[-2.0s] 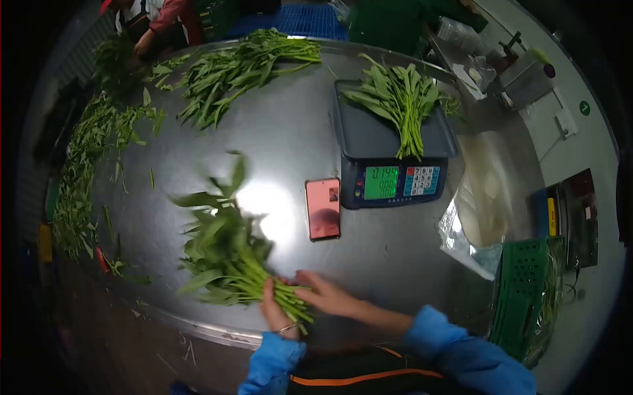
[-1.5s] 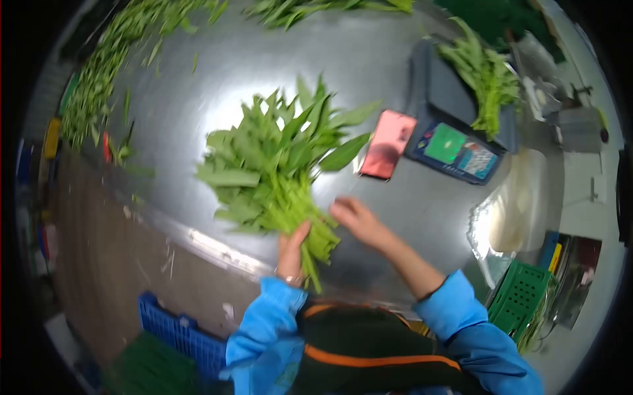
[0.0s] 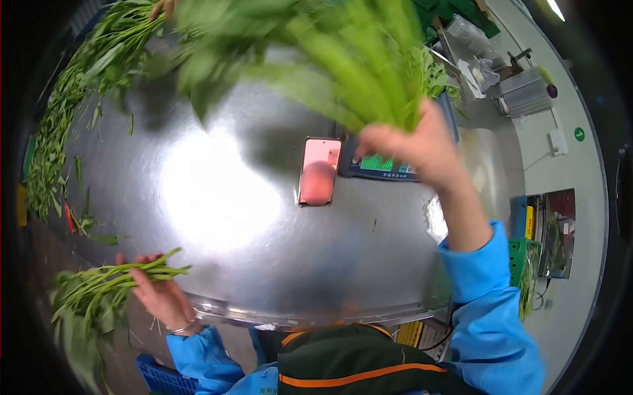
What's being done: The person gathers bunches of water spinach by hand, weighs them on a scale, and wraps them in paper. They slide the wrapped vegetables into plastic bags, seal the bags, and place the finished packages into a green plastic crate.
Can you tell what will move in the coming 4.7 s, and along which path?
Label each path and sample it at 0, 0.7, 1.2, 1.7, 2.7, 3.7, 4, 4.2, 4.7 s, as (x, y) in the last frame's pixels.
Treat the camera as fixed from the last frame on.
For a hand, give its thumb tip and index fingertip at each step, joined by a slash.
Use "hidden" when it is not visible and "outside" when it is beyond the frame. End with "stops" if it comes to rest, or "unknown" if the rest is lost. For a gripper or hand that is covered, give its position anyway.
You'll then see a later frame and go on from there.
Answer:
water spinach bunch: (104, 291) (206, 234) (211, 237) (252, 93) hidden hidden hidden hidden hidden
single water spinach stalk: hidden hidden hidden hidden (215, 202) (166, 172) (325, 15) (373, 64) (375, 64)
small water spinach sprig: hidden hidden hidden (197, 270) (188, 207) stops
translucent wrapping paper sheet: (480, 173) (480, 173) (480, 173) (480, 173) (480, 173) (471, 195) (460, 210) stops
left hand: (132, 274)/(123, 254) (244, 251)/(250, 244) (250, 260)/(256, 252) (210, 260)/(211, 255) unknown
right hand: (367, 134)/(363, 104) (368, 168)/(372, 150) (263, 263)/(263, 256) (371, 152)/(373, 131) unknown

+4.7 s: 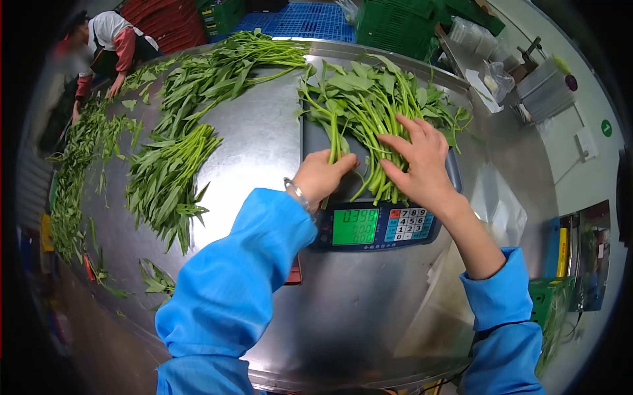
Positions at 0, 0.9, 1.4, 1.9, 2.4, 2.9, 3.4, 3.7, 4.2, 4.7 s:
water spinach bunch: (384, 118) (384, 118) (384, 118) (384, 118) (384, 118) (384, 118) (384, 118) (384, 118) (391, 123) (488, 263)
single water spinach stalk: (331, 117) (158, 53) (336, 110) (215, 95) (306, 81) (360, 146) (360, 146) (360, 146) hidden hidden
left hand: (355, 159)/(352, 165) (167, 74)/(174, 82) (368, 166)/(358, 158) (174, 126)/(178, 134) (331, 140)/(329, 140) (410, 299)/(439, 259) (110, 301)/(86, 292) (165, 213)/(163, 173) (411, 130)/(386, 124) (470, 334)/(471, 309)
right hand: (389, 165)/(384, 140) (444, 148)/(440, 135) (408, 153)/(407, 132) (405, 161)/(398, 142) (392, 164)/(395, 161) (498, 182)/(492, 174) (478, 258)/(480, 249) (490, 192)/(484, 180) (415, 115)/(420, 126) (475, 318)/(492, 302)

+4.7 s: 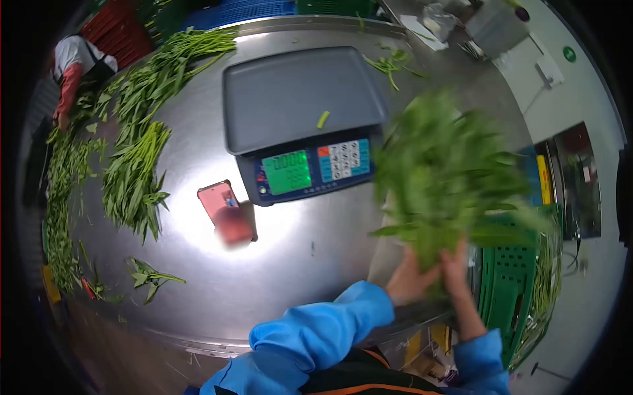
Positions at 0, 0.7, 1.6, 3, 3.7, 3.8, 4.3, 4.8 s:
water spinach bunch: (445, 188) (407, 223) (407, 223) (374, 278) (381, 281) (378, 284) (371, 289) (371, 260)
translucent wrapping paper sheet: (394, 257) (394, 257) (419, 239) (359, 284) (365, 296) (365, 296) (357, 305) (359, 277)
left hand: (439, 266)/(433, 237) (315, 121)/(307, 99) (360, 254)/(356, 248) (306, 270)/(323, 247) (347, 259)/(360, 243) (352, 268)/(362, 253) (295, 349)/(280, 341) (303, 315)/(311, 301)
right hand: (445, 250)/(463, 231) (464, 253)/(480, 232) (462, 245)/(464, 236) (404, 257)/(398, 235) (424, 242)/(423, 238) (392, 229)/(388, 220) (371, 253)/(370, 242) (381, 228)/(377, 220)

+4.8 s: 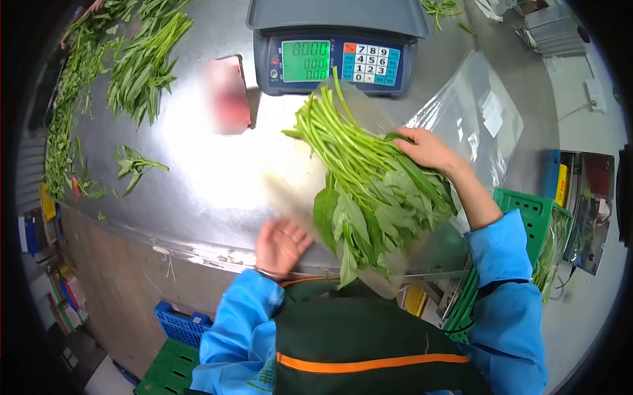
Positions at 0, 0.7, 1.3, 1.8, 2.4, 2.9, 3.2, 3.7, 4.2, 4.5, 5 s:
water spinach bunch: (374, 183) (333, 190) (361, 211) (399, 310) (429, 293) (424, 300) (421, 317) (391, 314) (394, 284) (378, 254) (383, 259)
translucent wrapping paper sheet: (356, 193) (337, 194) (379, 227) (395, 313) (416, 299) (418, 304) (415, 319) (384, 314) (371, 287) (364, 262) (371, 265)
clear plastic bag: (473, 128) (473, 128) (473, 128) (473, 128) (473, 128) (470, 134) (449, 173) (430, 211) (447, 207) (435, 205) (410, 223)
left hand: (282, 221)/(296, 209) (347, 200)/(341, 193) (303, 229)/(303, 209) (442, 171)/(454, 167) (426, 171)/(442, 168) (450, 165)/(453, 164) (397, 215)/(401, 213) (419, 255)/(425, 252) (403, 237)/(393, 193) (379, 208)/(369, 200) (340, 243)/(346, 233)
right hand: (394, 143)/(392, 137) (346, 226)/(341, 168) (383, 260)/(389, 198) (371, 353)/(408, 333) (399, 328)/(435, 308) (388, 342)/(428, 327) (381, 356)/(424, 343) (361, 343)/(396, 326) (411, 291)/(439, 286) (420, 267)/(423, 261) (422, 291)/(412, 278)

